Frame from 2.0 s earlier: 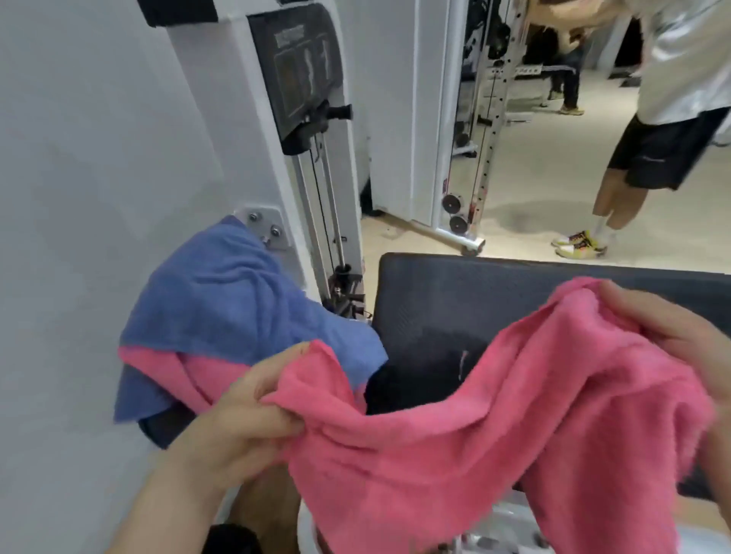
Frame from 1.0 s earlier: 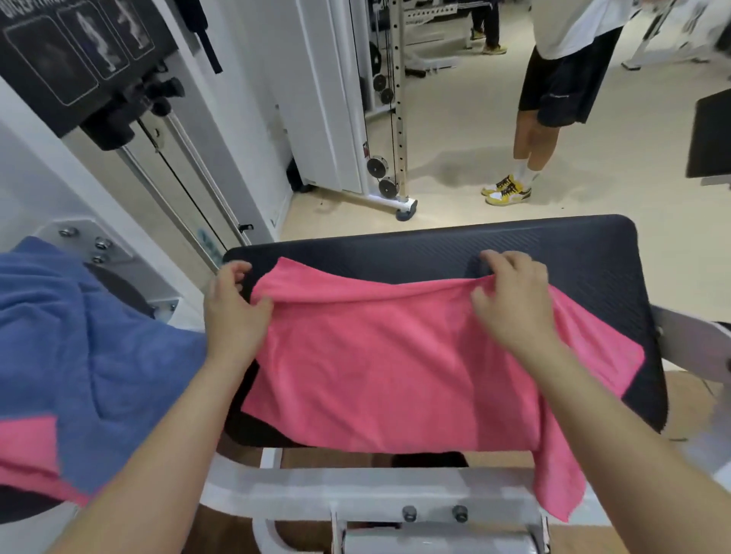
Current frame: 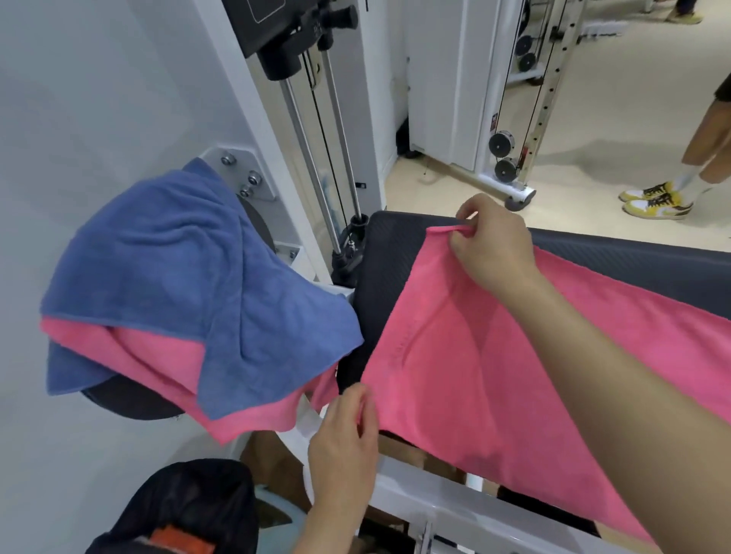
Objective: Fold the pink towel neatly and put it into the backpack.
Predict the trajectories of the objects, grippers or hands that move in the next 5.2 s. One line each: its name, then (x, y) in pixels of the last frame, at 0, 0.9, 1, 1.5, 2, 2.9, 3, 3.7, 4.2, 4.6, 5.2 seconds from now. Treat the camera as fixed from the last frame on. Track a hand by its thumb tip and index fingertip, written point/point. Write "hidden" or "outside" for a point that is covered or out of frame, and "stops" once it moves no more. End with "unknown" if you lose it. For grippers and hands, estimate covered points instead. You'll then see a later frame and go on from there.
pink towel: (537, 377) (532, 380) (551, 393) (538, 381) (580, 401) (654, 393) (662, 393) (694, 409) (613, 361) (679, 394) (655, 382)
left hand: (373, 404)/(375, 397) (380, 424)/(370, 378) (414, 440)/(422, 419) (696, 434)/(691, 414) outside outside outside outside outside (425, 334)/(447, 312) (458, 246)/(443, 283)
right hand: (463, 230)/(457, 219) (452, 258)/(450, 213) (528, 317)/(525, 277) outside outside outside outside outside outside (587, 387)/(586, 357) (466, 276)/(455, 282)

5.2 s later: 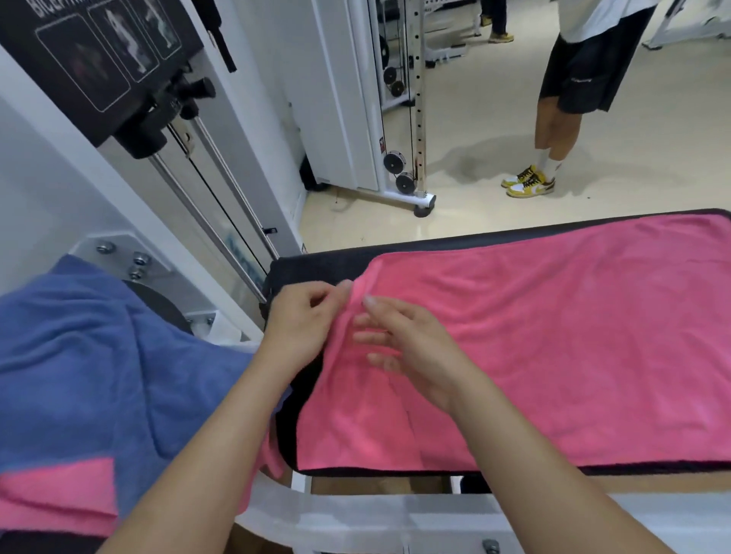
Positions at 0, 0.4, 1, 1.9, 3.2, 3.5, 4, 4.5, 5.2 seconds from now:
pink towel: (525, 348) (568, 344) (646, 356) (633, 355) (636, 350) (657, 348) outside outside (476, 374)
left hand: (347, 278)/(344, 315) (392, 299)/(416, 270) (555, 255)/(552, 248) outside (714, 218)/outside (716, 222)/outside (576, 274)/(679, 254) (398, 433)/(409, 444) (354, 290)/(371, 278)
right hand: (357, 305)/(352, 312) (402, 299)/(388, 298) (528, 368)/(522, 361) outside outside outside outside outside (550, 275)/(550, 255)

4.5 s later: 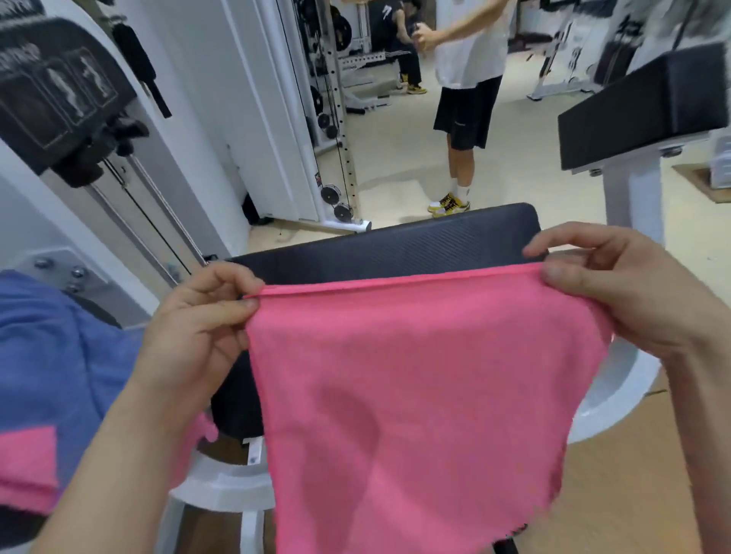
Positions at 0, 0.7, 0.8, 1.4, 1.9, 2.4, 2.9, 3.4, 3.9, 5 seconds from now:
pink towel: (417, 406) (366, 328) (364, 327) (364, 326) (364, 328) (366, 327) (358, 308) stops
left hand: (262, 312)/(256, 298) (271, 278)/(283, 267) (278, 274)/(282, 263) (279, 271)/(277, 259) (278, 271)/(275, 259) (278, 275)/(275, 263) (266, 248)/(259, 239) (282, 379)/(277, 369) (287, 392)/(287, 398) (282, 403)/(288, 384)
right hand: (542, 275)/(526, 262) (413, 253)/(413, 239) (419, 255)/(410, 241) (411, 249)/(404, 248) (407, 251)/(415, 243) (421, 255)/(421, 247) (406, 223)/(404, 207) (454, 348)/(457, 334) (454, 353)/(455, 360) (455, 369)/(444, 353)

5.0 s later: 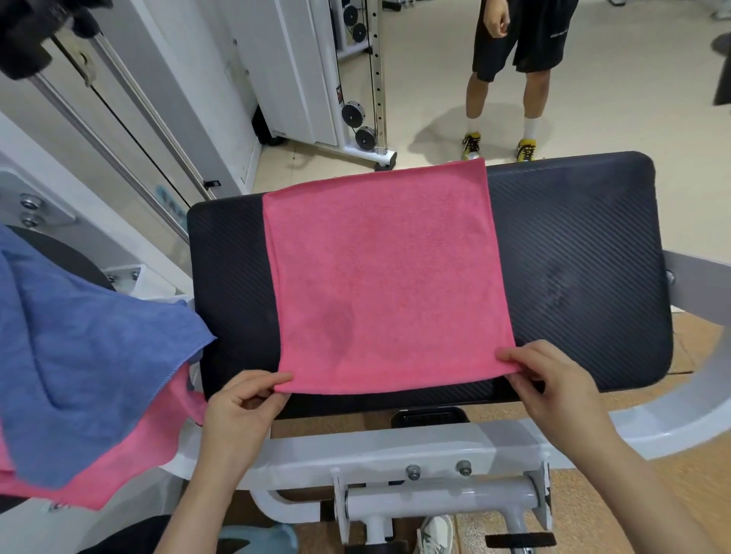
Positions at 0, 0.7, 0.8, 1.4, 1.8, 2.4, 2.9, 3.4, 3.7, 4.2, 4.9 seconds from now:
pink towel: (388, 280) (385, 284) (384, 276) (374, 257) (371, 254) (382, 255) (380, 256) (382, 255) (384, 249) (408, 313) (402, 307)
left hand: (286, 393)/(294, 375) (258, 339)/(261, 330) (249, 297)/(258, 292) (263, 220)/(254, 228) (261, 220)/(245, 208) (358, 261)/(343, 216) (296, 319)/(302, 302) (290, 311)/(296, 286) (295, 301)/(301, 289) (276, 278)/(266, 266) (316, 336)/(318, 306)
right hand: (506, 374)/(494, 353) (525, 304)/(510, 301) (519, 264)/(510, 263) (477, 198)/(491, 188) (450, 202)/(448, 174) (429, 255)/(447, 202) (435, 292)/(435, 246) (479, 290)/(466, 278) (479, 282)/(467, 273) (500, 239)/(500, 241) (376, 317)/(383, 269)

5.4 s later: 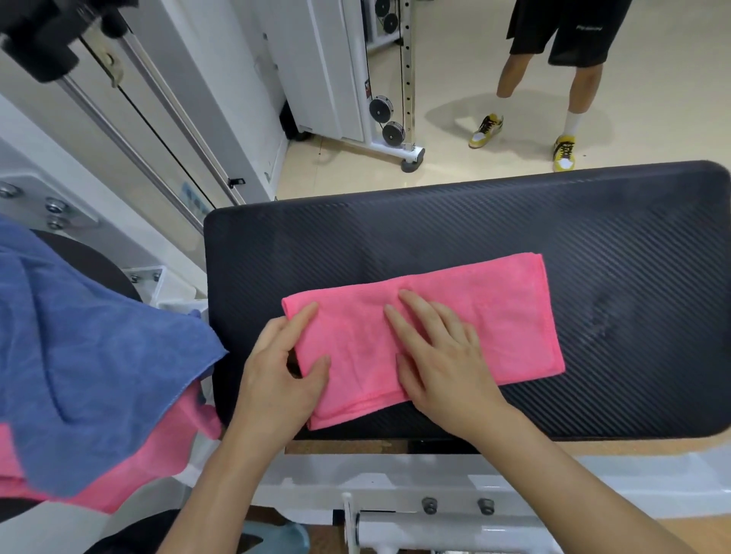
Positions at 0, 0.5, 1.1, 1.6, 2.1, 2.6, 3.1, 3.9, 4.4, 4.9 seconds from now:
pink towel: (425, 337) (487, 333) (492, 330) (499, 333) (480, 324) (480, 327) (437, 390) (441, 380) (445, 360) (445, 351)
left hand: (324, 360)/(317, 299) (469, 355)/(516, 270) (510, 283)/(466, 292) (519, 295)/(512, 275) (503, 333)/(512, 278) (448, 291)/(441, 259) (419, 444)/(432, 428) (403, 432)/(406, 392) (399, 360)/(379, 398) (449, 389)/(461, 352)
right hand: (400, 358)/(388, 312) (489, 327)/(470, 304) (543, 301)/(538, 317) (541, 301)/(544, 319) (509, 329)/(531, 284) (498, 340)/(523, 289) (449, 415)/(431, 362) (492, 438)/(473, 393) (490, 357)/(493, 349) (479, 345)/(499, 325)

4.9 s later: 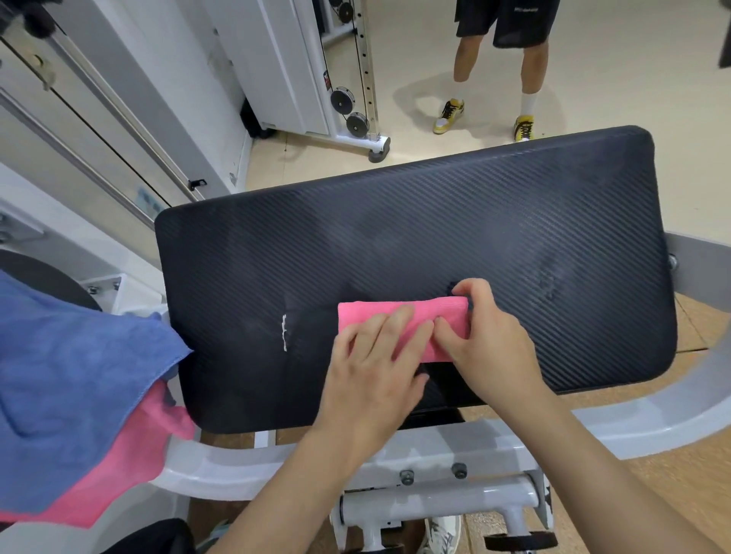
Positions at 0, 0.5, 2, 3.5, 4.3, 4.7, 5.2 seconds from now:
pink towel: (403, 327) (399, 322) outside outside outside outside hidden
black backpack: (158, 539) (158, 539) (158, 539) outside outside outside outside
left hand: (411, 362)/(419, 325) (396, 349)/(412, 301) outside outside outside outside outside
right hand: (435, 316)/(453, 296) (446, 346)/(433, 298) outside outside outside outside outside

